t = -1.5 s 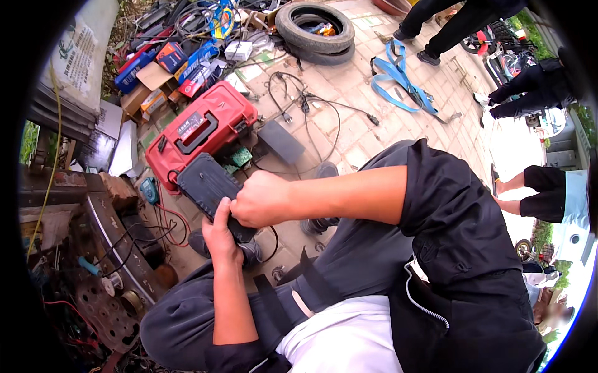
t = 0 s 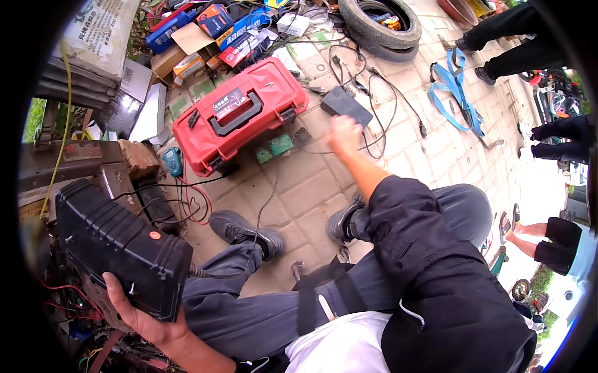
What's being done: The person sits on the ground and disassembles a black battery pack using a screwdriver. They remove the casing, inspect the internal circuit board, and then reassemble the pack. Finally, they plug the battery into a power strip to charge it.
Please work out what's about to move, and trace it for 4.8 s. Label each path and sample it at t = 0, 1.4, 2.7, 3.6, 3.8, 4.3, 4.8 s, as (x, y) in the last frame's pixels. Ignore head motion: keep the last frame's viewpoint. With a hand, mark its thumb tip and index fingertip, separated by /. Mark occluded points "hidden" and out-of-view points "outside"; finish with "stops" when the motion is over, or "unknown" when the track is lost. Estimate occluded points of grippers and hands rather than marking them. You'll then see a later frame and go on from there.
black battery pack: (123, 250) (127, 280) (208, 230) (220, 210) (242, 218) (302, 220) (308, 227)
green circuit board with black cable: (278, 146) (497, 63) hidden hidden hidden hidden hidden
left hand: (107, 283)/(115, 245) (123, 296)/(132, 255) (225, 228)/(222, 210) (237, 220)/(234, 201) (258, 221)/(248, 205) (325, 224)/(300, 212) (323, 243)/(302, 234)

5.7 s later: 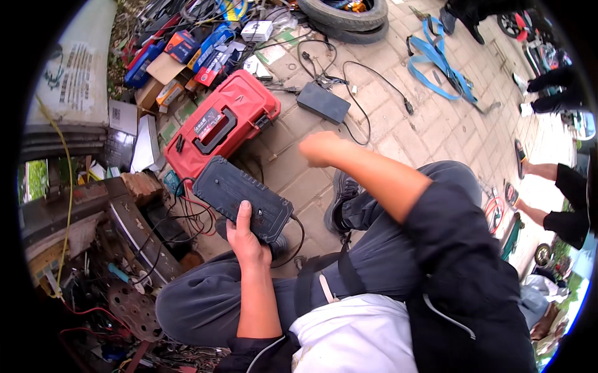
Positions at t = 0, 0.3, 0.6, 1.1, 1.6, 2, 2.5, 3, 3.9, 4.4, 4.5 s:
black battery pack: (242, 199) (240, 211) (245, 202) (263, 192) (251, 200) (248, 201) (256, 198) (257, 204) (250, 201) (237, 166) hidden
small yellow-handled screwdriver: hidden hidden hidden (317, 185) (288, 224) (282, 220) (286, 217) (307, 222) (289, 235) hidden hidden
left hand: (244, 204)/(243, 197) (245, 219)/(243, 212) (253, 210)/(249, 201) (272, 204)/(267, 190) (266, 223)/(256, 201) (267, 223)/(249, 202) (265, 216)/(255, 199) (272, 224)/(257, 203) (271, 221)/(249, 204) (260, 206)/(248, 192) (263, 206)/(250, 192)
right hand: (315, 162)/(312, 158) (280, 159)/(278, 155) (277, 153)/(280, 148) (306, 189)/(296, 171) (287, 230)/(281, 225) (285, 224)/(291, 223) (290, 222)/(287, 216) (300, 241)/(300, 226) (298, 252)/(288, 242) (271, 240)/(275, 222) (269, 223)/(278, 204)

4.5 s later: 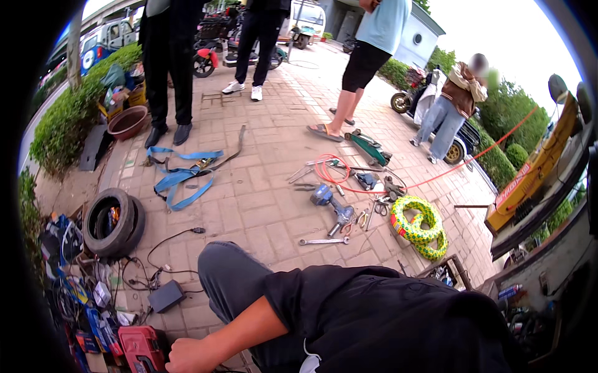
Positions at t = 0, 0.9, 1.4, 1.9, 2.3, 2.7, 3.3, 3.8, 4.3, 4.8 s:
small yellow-handled screwdriver: hidden hidden hidden hidden hidden outside (190, 371) (190, 369) (190, 372) hidden
right hand: outside outside/(182, 371) outside/(188, 371) outside/(186, 370) outside/(188, 364) outside/(195, 368) (194, 372)/(190, 360) (192, 366)/(188, 353) outside/(188, 363) outside/(189, 366)

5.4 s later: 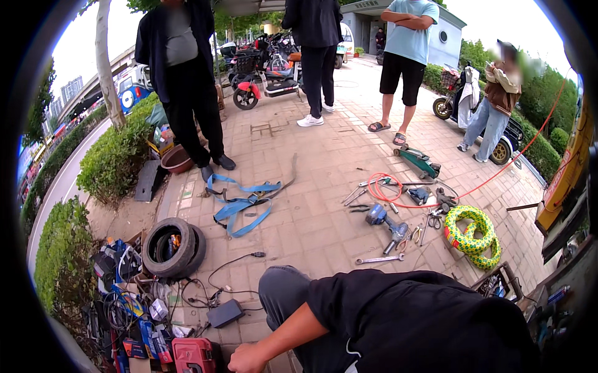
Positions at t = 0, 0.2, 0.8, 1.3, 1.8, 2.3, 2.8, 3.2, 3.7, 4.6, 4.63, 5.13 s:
right hand: outside/(237, 370) outside outside/(253, 372) outside/(252, 372) outside outside outside outside/(251, 370) outside/(254, 372) outside/(251, 372) outside/(247, 371) outside

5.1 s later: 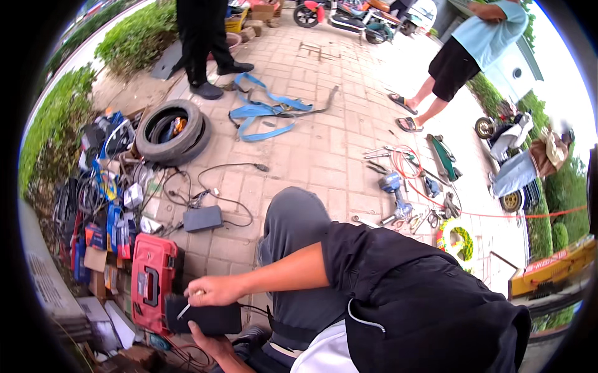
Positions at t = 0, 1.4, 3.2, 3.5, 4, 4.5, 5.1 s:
black battery pack: (204, 315) (193, 320) (206, 319) (205, 311) (206, 318) (204, 312) (203, 320)
small yellow-handled screwdriver: (190, 304) (199, 316) hidden hidden hidden (201, 303) (198, 308)
left hand: (186, 324)/(190, 309) (192, 317)/(182, 321) (193, 313)/(189, 319) (194, 310)/(186, 319) (193, 313)/(184, 322) (197, 309)/(189, 316) (197, 312)/(190, 320)
right hand: (190, 306)/(187, 299) (216, 320)/(209, 310) (200, 308)/(203, 295) (200, 307)/(201, 294) (200, 313)/(200, 299) (208, 306)/(202, 293) (205, 312)/(207, 296)

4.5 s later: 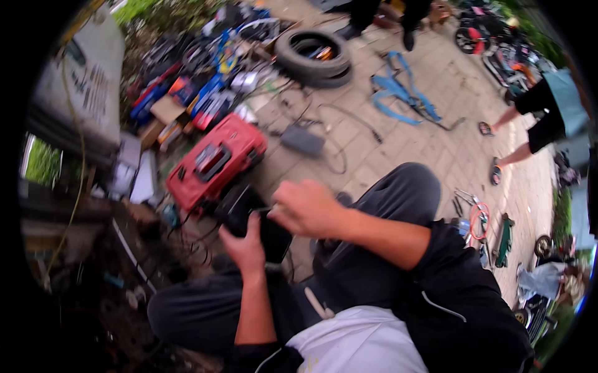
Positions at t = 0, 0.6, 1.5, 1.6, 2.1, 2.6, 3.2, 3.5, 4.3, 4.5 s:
black battery pack: (254, 222) (249, 228) (247, 228) (248, 223) (247, 197) (257, 205) (245, 215) (246, 224) (246, 230) (252, 229)
small yellow-handled screwdriver: (268, 211) (265, 213) (261, 213) (274, 211) hidden hidden (255, 213) (257, 212) (254, 216) (255, 217)
left hand: (251, 215)/(232, 216) (253, 217)/(233, 221) (249, 217)/(231, 221) (250, 217)/(232, 217) (240, 215)/(221, 215) (245, 214)/(224, 215) (243, 217)/(219, 222) (241, 215)/(223, 220) (243, 219)/(223, 222) (249, 219)/(229, 219)
right hand: (273, 218)/(278, 202) (270, 221)/(284, 207) (267, 223)/(278, 210) (269, 221)/(283, 210) (253, 222)/(263, 210) (256, 214)/(267, 204) (256, 220)/(265, 207) (262, 221)/(267, 206) (261, 223)/(270, 213) (270, 224)/(268, 217)

